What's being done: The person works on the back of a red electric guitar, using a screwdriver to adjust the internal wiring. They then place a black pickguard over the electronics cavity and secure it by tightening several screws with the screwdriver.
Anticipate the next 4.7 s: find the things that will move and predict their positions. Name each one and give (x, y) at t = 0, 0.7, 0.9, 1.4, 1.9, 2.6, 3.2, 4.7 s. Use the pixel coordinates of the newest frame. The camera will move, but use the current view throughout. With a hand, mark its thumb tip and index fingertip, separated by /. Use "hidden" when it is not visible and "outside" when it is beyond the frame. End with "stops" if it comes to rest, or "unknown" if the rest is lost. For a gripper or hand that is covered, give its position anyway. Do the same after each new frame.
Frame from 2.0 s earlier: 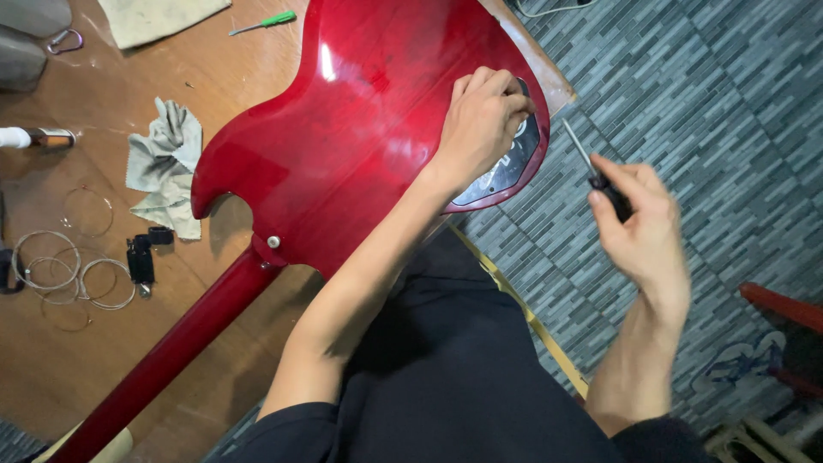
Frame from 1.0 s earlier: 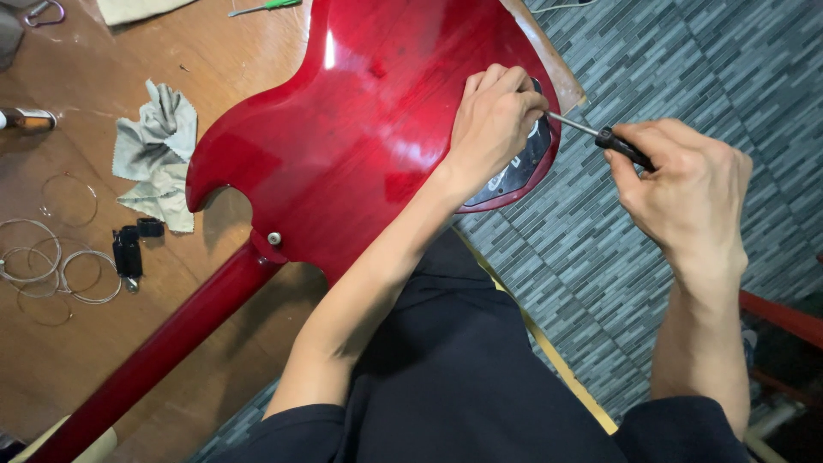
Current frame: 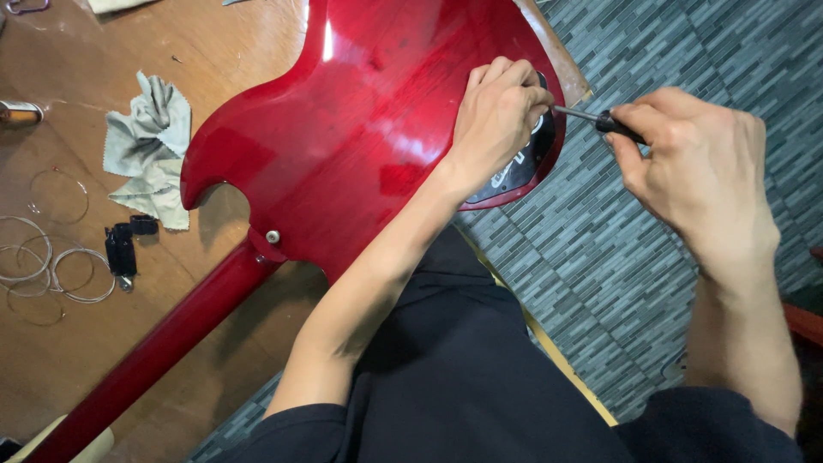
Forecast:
black-handled screwdriver: (606, 122) (606, 90) (617, 96) (638, 90) (621, 105) (616, 106) (613, 93) (626, 97)
left hand: (545, 103)/(550, 100) (542, 104)/(544, 103) (543, 102)/(551, 99) (548, 102)/(552, 103) (535, 109)/(540, 109) (546, 115)/(541, 109) (528, 110)/(541, 105) (540, 103)/(544, 107)
right hand: (611, 133)/(616, 109) (603, 92)/(629, 60) (606, 103)/(652, 50) (643, 68)/(679, 66) (608, 94)/(658, 79) (621, 83)/(648, 85) (603, 106)/(637, 71) (636, 87)/(661, 84)

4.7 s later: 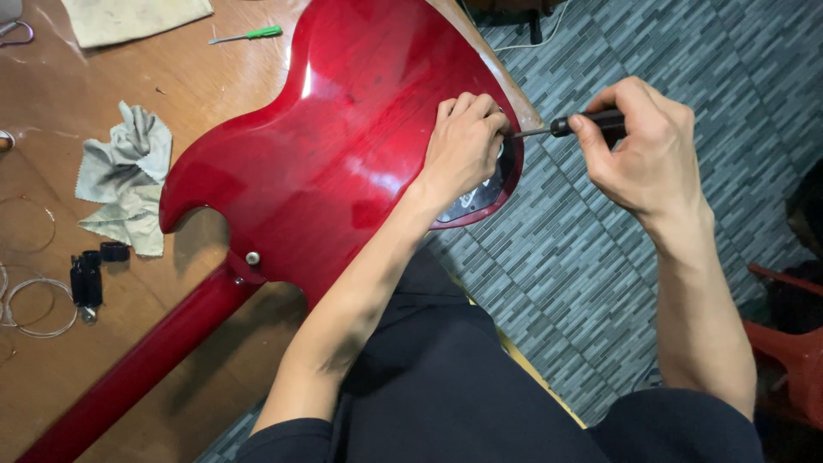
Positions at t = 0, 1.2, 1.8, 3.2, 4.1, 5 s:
black-handled screwdriver: (568, 125) (540, 130) stops
left hand: (499, 132)/(502, 135) (489, 136)/(499, 122) (486, 134)/(502, 129) (494, 139)/(502, 130) (506, 137)/(508, 132) (482, 131)/(505, 125)
right hand: (576, 116)/(595, 114) (527, 141)/(570, 124) (542, 146)/(551, 122) (545, 128)/(573, 125) (547, 133)/(568, 123) (533, 128)/(565, 117)

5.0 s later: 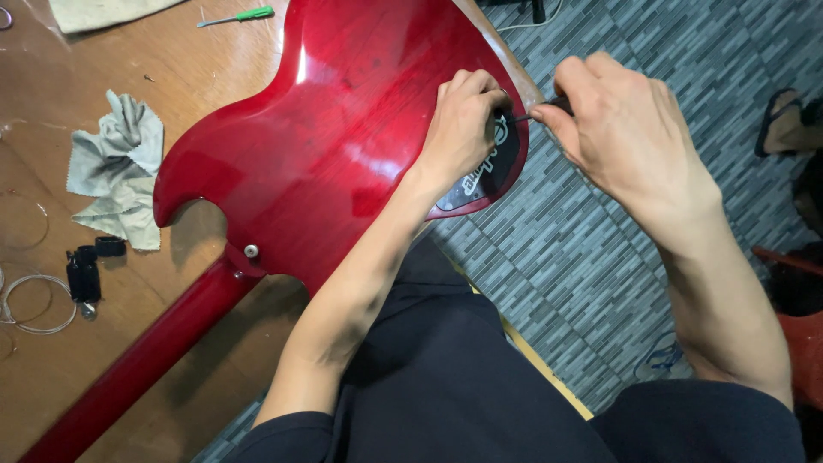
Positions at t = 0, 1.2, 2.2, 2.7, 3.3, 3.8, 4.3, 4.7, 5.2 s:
left hand: (484, 116)/(509, 108) (484, 120)/(506, 110) (443, 101)/(465, 81) (386, 225)/(392, 209) (395, 234)/(399, 220) (395, 234)/(400, 222) (400, 238)/(402, 224) (416, 247)/(414, 222) (415, 247)/(413, 223)
right hand: (539, 111)/(573, 99) (543, 130)/(572, 63) (553, 111)/(564, 97) (552, 126)/(571, 62) (553, 124)/(559, 69) (536, 109)/(585, 98) (541, 116)/(555, 101) (556, 122)/(566, 98) (551, 121)/(572, 99)

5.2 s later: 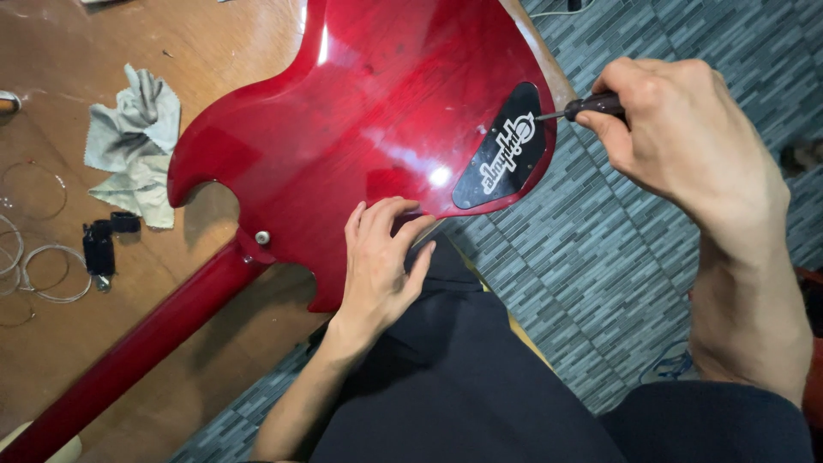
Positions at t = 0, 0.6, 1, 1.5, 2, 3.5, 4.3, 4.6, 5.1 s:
black-handled screwdriver: (581, 109) (581, 112) (583, 113) (586, 110) (605, 94) (574, 207) (571, 211) (561, 212) (536, 213)
small dark screw: (167, 53) hidden hidden hidden hidden (496, 197) (496, 197) (502, 203) (499, 215)
left hand: (429, 244)/(430, 220) (145, 55)/(152, 42) (165, 53)/(158, 56) (160, 56)/(129, 29) (410, 183)/(428, 172) (489, 202)/(497, 195) (491, 201)/(493, 197) (489, 198)/(494, 197) (453, 227)/(475, 209)
right hand: (585, 121)/(611, 98) (580, 114)/(611, 100) (582, 120)/(608, 100) (581, 117)/(606, 89) (600, 87)/(610, 77) (578, 206)/(583, 190) (570, 212)/(579, 196) (539, 208)/(580, 182) (529, 227)/(549, 193)

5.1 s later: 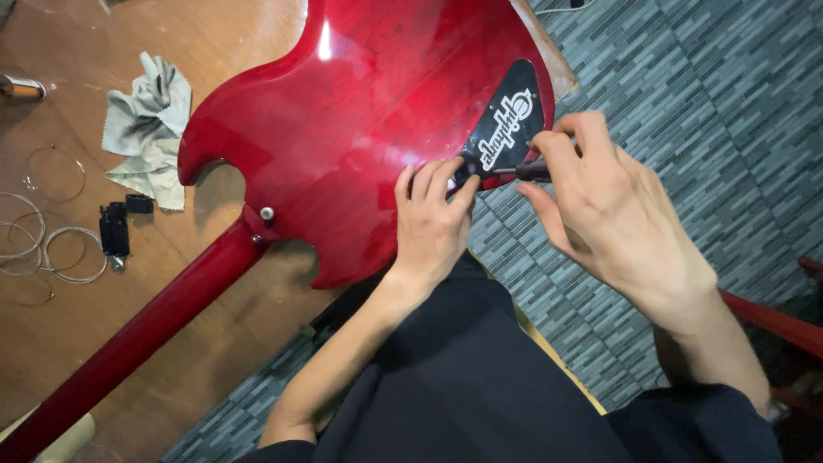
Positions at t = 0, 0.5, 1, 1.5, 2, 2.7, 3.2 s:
left hand: (453, 199)/(474, 179) (467, 204)/(482, 174) (465, 209)/(467, 179) (459, 214)/(468, 179) (463, 187)/(468, 183) (481, 234)/(486, 231) (454, 164)/(469, 179)
right hand: (524, 186)/(542, 148) (503, 179)/(530, 164) (509, 192)/(555, 185) (543, 179)/(532, 165) (515, 162)/(559, 165) (532, 185)/(535, 171) (517, 182)/(554, 140)

